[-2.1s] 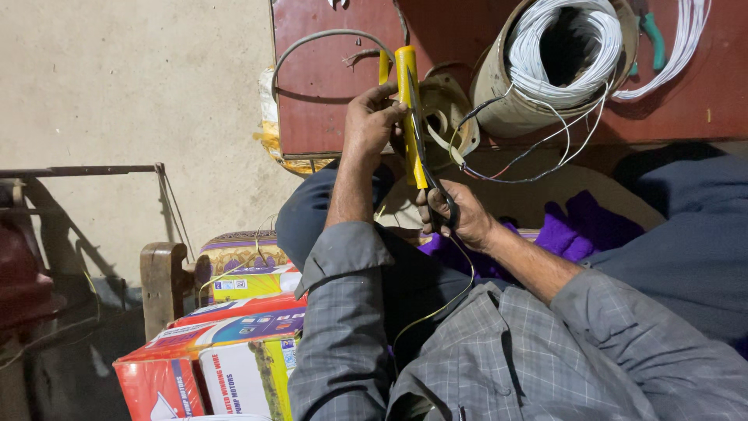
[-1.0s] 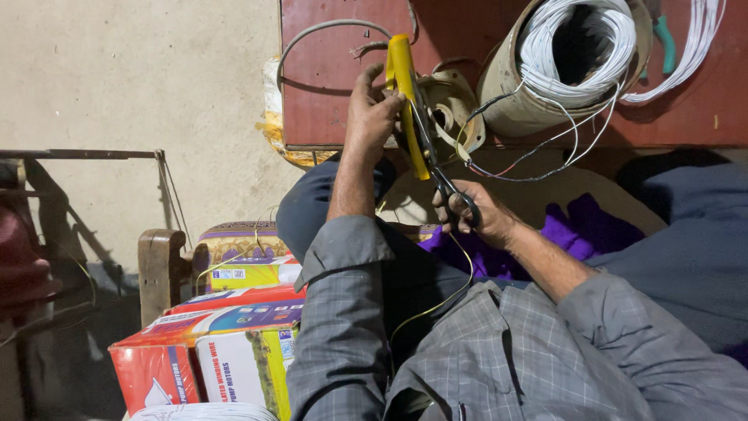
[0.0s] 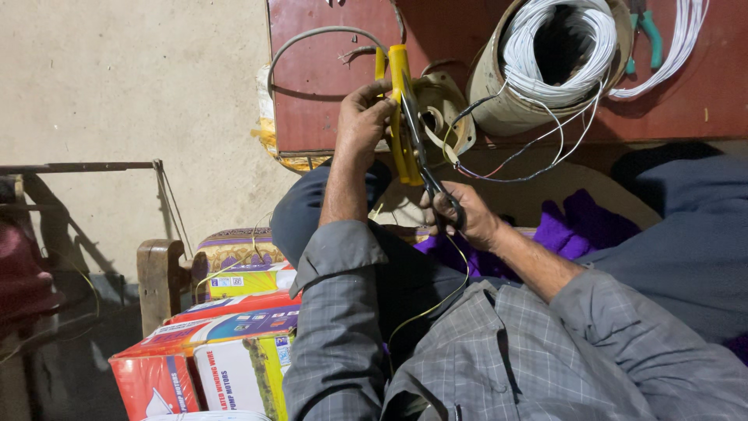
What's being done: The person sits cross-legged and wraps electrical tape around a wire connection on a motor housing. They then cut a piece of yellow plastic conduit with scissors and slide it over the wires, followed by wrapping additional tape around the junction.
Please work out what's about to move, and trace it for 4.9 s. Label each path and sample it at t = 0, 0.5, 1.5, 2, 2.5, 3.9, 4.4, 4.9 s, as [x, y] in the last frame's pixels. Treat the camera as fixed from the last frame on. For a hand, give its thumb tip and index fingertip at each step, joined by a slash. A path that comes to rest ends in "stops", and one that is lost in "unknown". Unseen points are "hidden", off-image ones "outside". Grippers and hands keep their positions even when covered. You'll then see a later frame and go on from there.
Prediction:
black scissors: [423, 167] [435, 154] [435, 158] [435, 158] [427, 194] [718, 100] stops
yellow tube-shaped roll: [404, 115] [404, 114] [391, 117] [393, 110] [408, 90] [421, 94] stops
black and yellow tape strip: hidden hidden [368, 145] [366, 152] [399, 154] [457, 271] [469, 270] [510, 256]
left hand: [393, 100]/[392, 84] [389, 93]/[376, 67] [379, 101]/[362, 71] [377, 103]/[364, 70] [400, 124]/[379, 92] [394, 207]/[423, 194] [424, 227]/[421, 198] [513, 296]/[507, 275]
right hand: [441, 200]/[426, 206] [457, 193]/[448, 199] [455, 202]/[451, 196] [458, 200]/[453, 195] [458, 253]/[455, 234] [564, 252]/[554, 237] [498, 296]/[490, 292] [512, 280]/[506, 274]

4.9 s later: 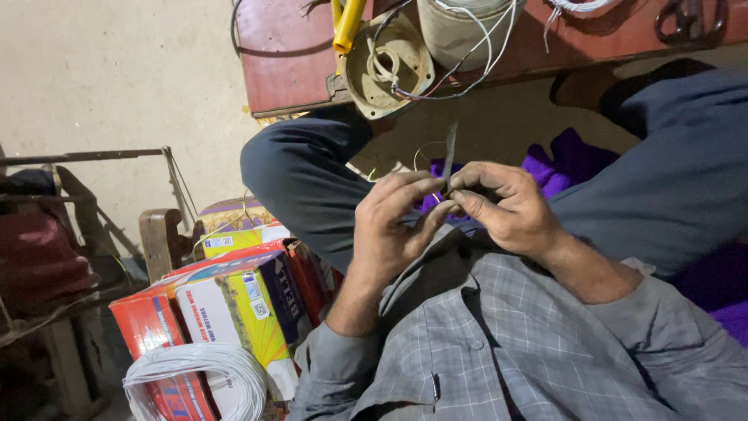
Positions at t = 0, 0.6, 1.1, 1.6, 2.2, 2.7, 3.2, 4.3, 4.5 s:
black and yellow tape strip: [449, 170] [448, 179] [454, 171] [477, 119] [487, 84] [493, 88] [459, 97] [481, 159] [478, 162]
spliced motor lead wires: [430, 97] [430, 97] [430, 97] [447, 93] [446, 55] [446, 78] [454, 91] stops
left hand: [450, 206]/[438, 182] [420, 180]/[422, 183] [436, 174]/[431, 169] [431, 130]/[433, 79] [433, 94]/[423, 53] [430, 104]/[421, 42] [427, 106]/[427, 62] [432, 113]/[431, 85] [434, 113]/[433, 83]
right hand: [458, 197]/[453, 193] [478, 186]/[476, 181] [449, 186]/[444, 167] [484, 118]/[479, 112] [494, 75]/[485, 64] [503, 83]/[494, 73] [467, 105]/[467, 92] [479, 144]/[476, 139] [480, 169]/[477, 162]

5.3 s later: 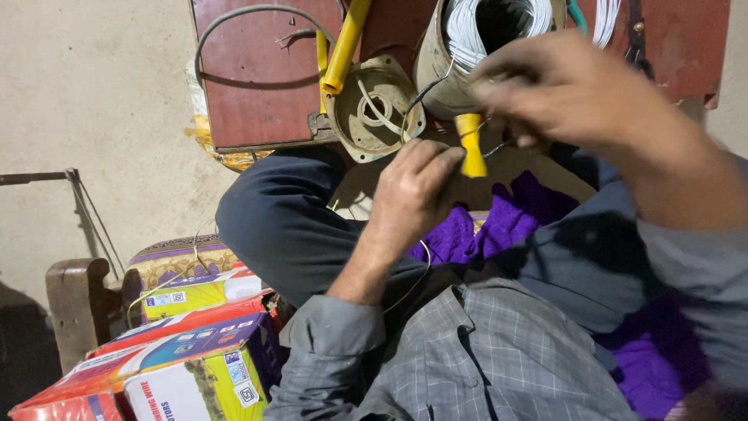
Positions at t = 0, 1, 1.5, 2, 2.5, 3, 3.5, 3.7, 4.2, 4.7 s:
black and yellow tape strip: [470, 138] [469, 171] [467, 174] [488, 202] [463, 148] [455, 108] [466, 172] [474, 169] [499, 204] [510, 190]
spliced motor lead wires: [489, 153] [475, 162] [475, 165] [475, 166] [461, 156] [480, 159] [478, 159] [481, 159] [475, 163] [462, 156]
left hand: [451, 182]/[460, 149] [442, 184]/[453, 159] [456, 182]/[455, 160] [449, 184]/[449, 168] [454, 176]/[457, 161] [461, 182]/[464, 155] [455, 183]/[458, 158] [457, 184]/[462, 156] [448, 187]/[451, 167] [451, 176]/[457, 159]
right hand: [490, 101]/[483, 92] [467, 204]/[482, 147] [467, 182]/[466, 169] [507, 229]/[499, 221] [469, 146]/[466, 134] [576, 136]/[559, 125] [467, 188]/[460, 144] [471, 189]/[470, 166] [508, 215]/[499, 209] [470, 152]/[465, 138]

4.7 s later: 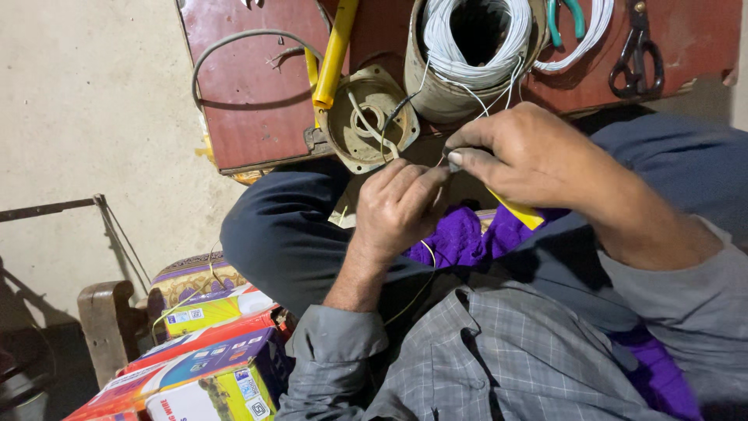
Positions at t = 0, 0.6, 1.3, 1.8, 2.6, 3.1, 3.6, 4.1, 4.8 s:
black and yellow tape strip: [503, 196] [457, 147] [444, 157] [483, 198] [463, 178] [472, 191] [457, 161] [446, 154] [468, 156]
spliced motor lead wires: [450, 166] [468, 159] [465, 160] [465, 163] [467, 167] [461, 167] [447, 170] [455, 166] [459, 166]
left hand: [441, 186]/[444, 171] [447, 188]/[445, 161] [441, 187]/[438, 165] [445, 189]/[444, 163] [444, 191]/[448, 167] [438, 190]/[432, 178] [440, 193]/[433, 184] [449, 188]/[452, 166] [455, 185]/[446, 168]
right hand: [458, 161]/[454, 147] [480, 186]/[476, 137] [456, 198]/[463, 185] [472, 191]/[488, 188] [471, 186]/[456, 171] [484, 208]/[476, 208] [476, 173]/[460, 165] [477, 138]/[449, 129] [538, 173]/[517, 148]

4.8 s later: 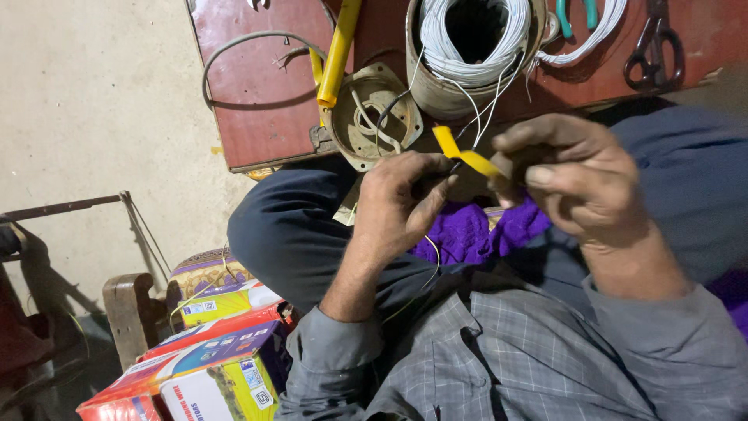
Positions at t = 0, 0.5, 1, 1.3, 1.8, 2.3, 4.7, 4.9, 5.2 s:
black and yellow tape strip: [465, 156] [415, 135] [470, 181] [485, 197] [443, 149] [481, 132] hidden [475, 158] [482, 165]
spliced motor lead wires: [457, 165] [462, 163] [461, 165] [457, 169] [447, 170] [456, 163] hidden hidden [463, 151]
left hand: [452, 184]/[443, 167] [443, 190]/[442, 168] [444, 189]/[441, 169] [440, 188]/[434, 182] [440, 189]/[440, 175] [449, 182]/[443, 168] [444, 150]/[433, 135] [446, 167]/[442, 138] [455, 172]/[455, 154]
right hand: [537, 172]/[515, 147] [471, 192]/[460, 145] [468, 199]/[469, 193] [494, 215]/[485, 202] [454, 151]/[450, 152] [522, 123]/[508, 116] unknown

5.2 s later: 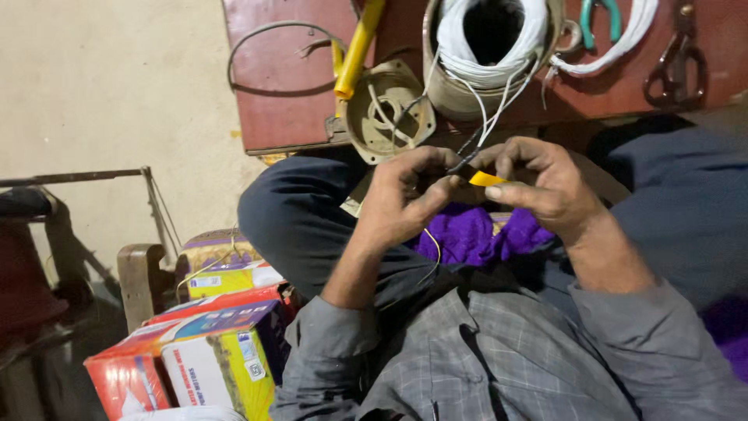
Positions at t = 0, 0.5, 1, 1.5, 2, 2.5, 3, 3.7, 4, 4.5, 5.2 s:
black and yellow tape strip: [483, 179] [474, 193] [481, 195] [490, 193] [458, 163] [412, 152] [467, 187] [456, 160] [427, 146] [462, 184] [474, 177]
spliced motor lead wires: [463, 163] [465, 165] [466, 169] [462, 169] [461, 167] [461, 166] [460, 166] [448, 178] [453, 173] [461, 165] [465, 165]
left hand: [452, 183]/[455, 165] [451, 187]/[452, 172] [450, 188]/[438, 178] [443, 193]/[438, 184] [449, 185]/[449, 165] [459, 178]/[459, 168] [450, 182]/[454, 170] [449, 184]/[446, 179] [456, 182]/[452, 163] [461, 176]/[462, 165] [459, 180]/[456, 168]
right hand: [498, 193]/[508, 181] [482, 183]/[467, 165] [481, 191]/[470, 191] [494, 195]/[481, 189] [450, 148]/[452, 144] [482, 179]/[469, 133] [473, 189]/[471, 183] [474, 160]/[464, 152] [454, 133]/[447, 124] [475, 188]/[453, 145] [474, 192]/[474, 183]

